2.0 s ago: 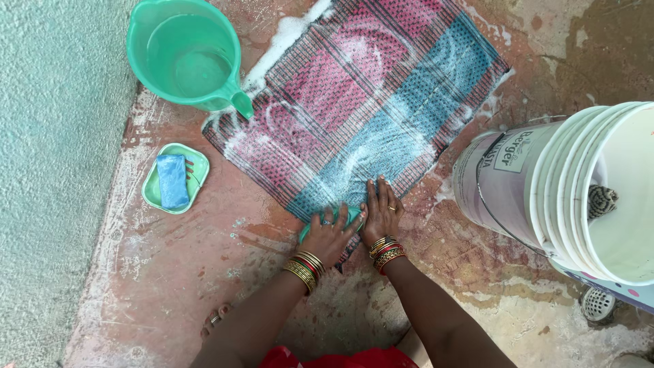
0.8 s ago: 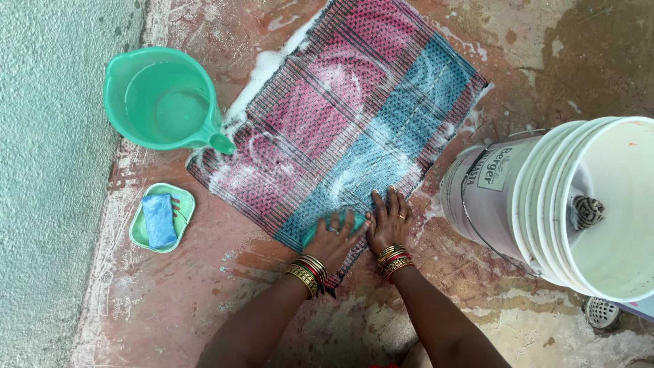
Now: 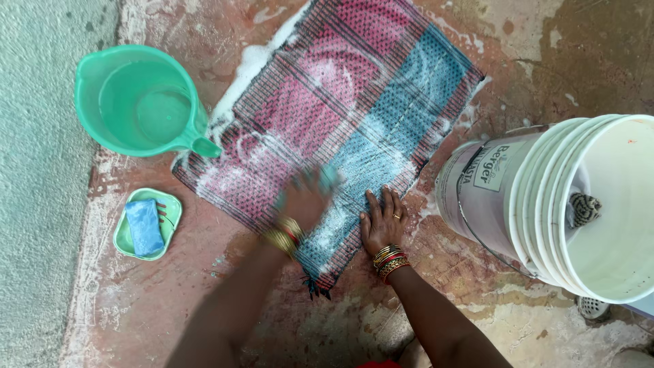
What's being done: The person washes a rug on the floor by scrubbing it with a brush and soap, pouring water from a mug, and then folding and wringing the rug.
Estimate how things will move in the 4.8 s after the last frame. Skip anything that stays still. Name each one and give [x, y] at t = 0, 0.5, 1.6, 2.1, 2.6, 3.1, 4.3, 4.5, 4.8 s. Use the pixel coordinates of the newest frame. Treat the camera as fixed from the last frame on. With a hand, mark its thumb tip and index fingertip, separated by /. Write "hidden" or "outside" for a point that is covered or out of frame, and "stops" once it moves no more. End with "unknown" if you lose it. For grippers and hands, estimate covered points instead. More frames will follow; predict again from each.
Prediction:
teal oval scrub brush: [312, 188] [325, 213] [277, 82] [279, 63] [310, 84] [341, 143] [307, 135] [303, 141] [296, 144]
left hand: [324, 198]/[336, 173] [334, 230]/[357, 207] [302, 101]/[296, 72] [301, 83]/[296, 55] [311, 108]/[325, 90] [350, 155]/[361, 135] [324, 155]/[326, 122] [317, 179]/[318, 137] [233, 139]/[235, 114]
right hand: [364, 213]/[369, 191] [363, 207]/[372, 190] [368, 168]/[386, 148] [367, 167]/[386, 148] [366, 168]/[385, 146] [364, 167]/[383, 146] [364, 168]/[383, 146] [361, 177]/[376, 152] [349, 226]/[357, 194]

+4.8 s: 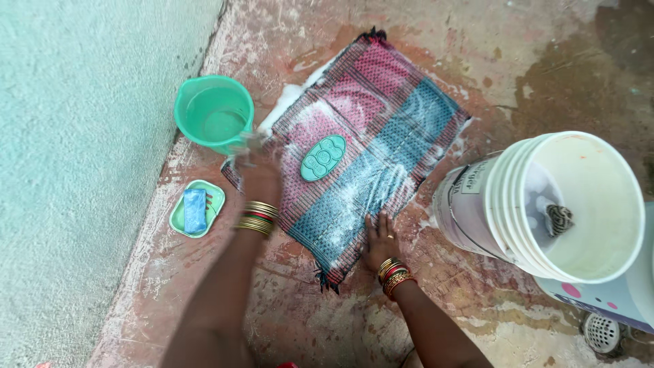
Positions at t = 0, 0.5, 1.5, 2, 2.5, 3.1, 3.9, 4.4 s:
green plastic mug: [216, 113] [201, 127] [414, 250] [410, 255] stops
left hand: [273, 158]/[276, 140] [219, 150]/[219, 146] [389, 277]/[391, 270] [348, 204]/[354, 200] [335, 170]/[376, 166] [362, 170]/[366, 162] [339, 152]/[342, 151] [311, 226]/[274, 175]
right hand: [361, 241]/[368, 213] [362, 241]/[366, 228] [448, 241]/[441, 221] [423, 230]/[416, 227] [350, 189]/[351, 192] [406, 176]/[397, 170] [358, 161]/[346, 160] [328, 162]/[308, 149]

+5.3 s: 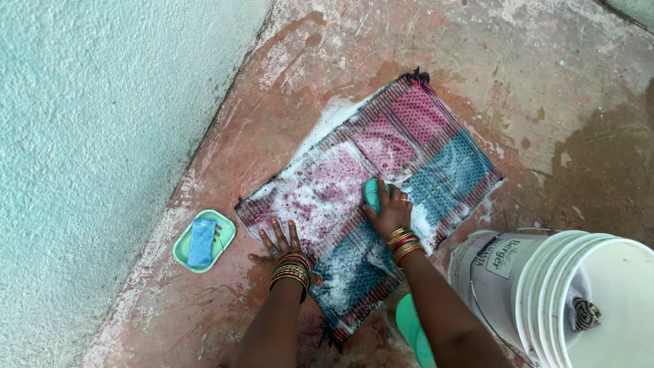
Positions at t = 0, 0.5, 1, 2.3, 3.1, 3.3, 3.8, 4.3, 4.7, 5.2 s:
teal oval scrub brush: [376, 196] [383, 175] [357, 177] [315, 195] [303, 181] [335, 152] [289, 176] [330, 206] [375, 254] [396, 279]
left hand: [321, 282]/[287, 220] [322, 285]/[287, 220] [319, 285]/[285, 221] [321, 286]/[288, 223] [324, 287]/[289, 222] [324, 287]/[288, 222] [325, 287]/[290, 223] [326, 289]/[294, 224] [330, 294]/[298, 228] [320, 318]/[295, 255]
right hand: [364, 206]/[381, 178] [370, 187]/[380, 167] [354, 189]/[356, 174] [315, 223]/[309, 196] [314, 202]/[310, 186] [341, 169]/[335, 157] [306, 185]/[312, 168] [339, 230]/[333, 209] [365, 277]/[368, 249] [385, 296]/[385, 271]

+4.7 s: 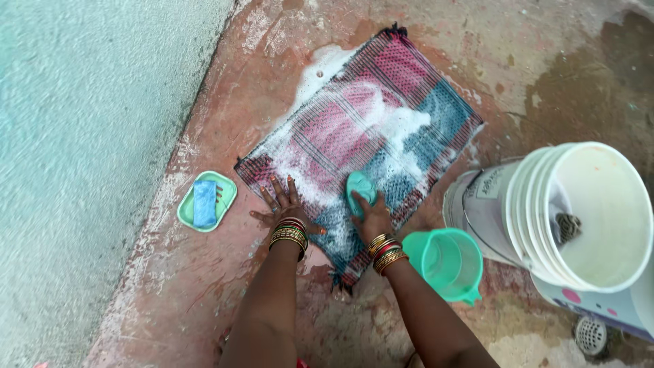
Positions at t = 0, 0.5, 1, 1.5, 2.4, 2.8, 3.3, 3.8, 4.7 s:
teal oval scrub brush: [361, 193] [382, 215] [342, 233] [353, 200] [373, 167] [327, 176] [353, 141] [394, 115] [313, 126]
left hand: [323, 234]/[287, 178] [316, 257]/[287, 202] [329, 227]/[315, 173] [321, 227]/[306, 172] [327, 218]/[307, 156] [328, 219]/[307, 163] stops
right hand: [354, 220]/[354, 193] [375, 238]/[372, 214] [362, 256]/[336, 232] [373, 228]/[354, 203] [372, 189]/[383, 155] [345, 185]/[336, 160] [359, 157]/[360, 134] [382, 133]/[392, 118] [330, 136]/[318, 118]

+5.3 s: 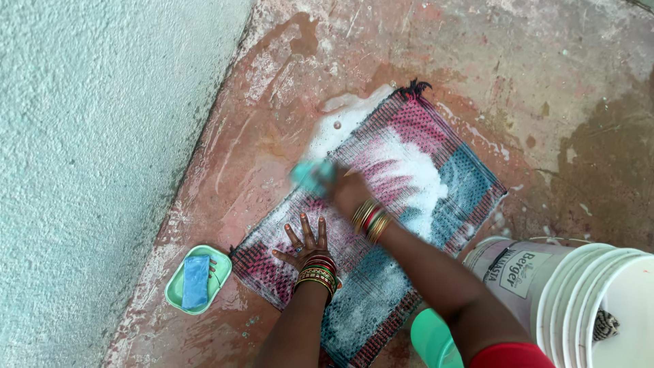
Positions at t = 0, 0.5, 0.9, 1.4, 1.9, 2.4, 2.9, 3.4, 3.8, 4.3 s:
teal oval scrub brush: [315, 178] [299, 207] [343, 151] [372, 126] [386, 109] [351, 141] [342, 168] [351, 174] [432, 126] [450, 156]
right hand: [332, 187]/[320, 169] [319, 208]/[302, 189] [347, 171]/[344, 148] [368, 151]/[367, 122] [382, 134]/[387, 106] [365, 155]/[359, 137] [360, 173]/[351, 152] [364, 185]/[359, 157] [424, 143]/[429, 121] [429, 173]/[447, 150]

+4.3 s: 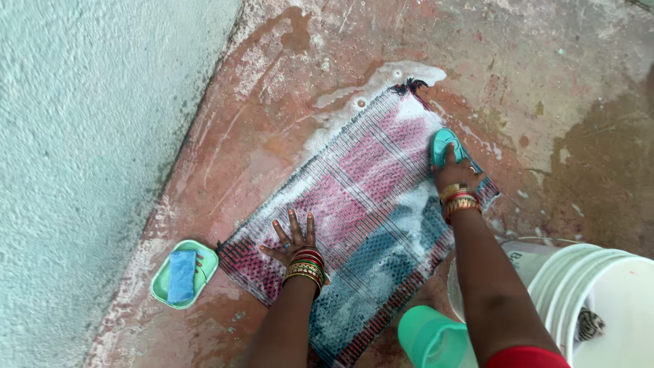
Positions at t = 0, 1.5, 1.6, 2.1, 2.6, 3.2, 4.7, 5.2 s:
teal oval scrub brush: [447, 151] [362, 225] [346, 238] [393, 168] [489, 164] [449, 139] [405, 201] [365, 230]
pink and blue woven rug: [359, 225] [359, 225] [359, 225] [359, 225] [359, 225] [359, 225] [325, 195] [310, 193]
left hand: [329, 285]/[308, 214] [332, 290]/[312, 216] [333, 290]/[312, 217] [334, 289]/[313, 217] [336, 291]/[313, 219] [333, 293]/[311, 220] [353, 204]/[351, 171] [369, 271]/[350, 226]
right hand: [425, 168]/[445, 145] [381, 240]/[379, 212] [362, 251]/[361, 221] [392, 189]/[399, 172] [466, 168]/[489, 157] [432, 154]/[451, 142] [392, 218]/[412, 193] [375, 239]/[380, 211]

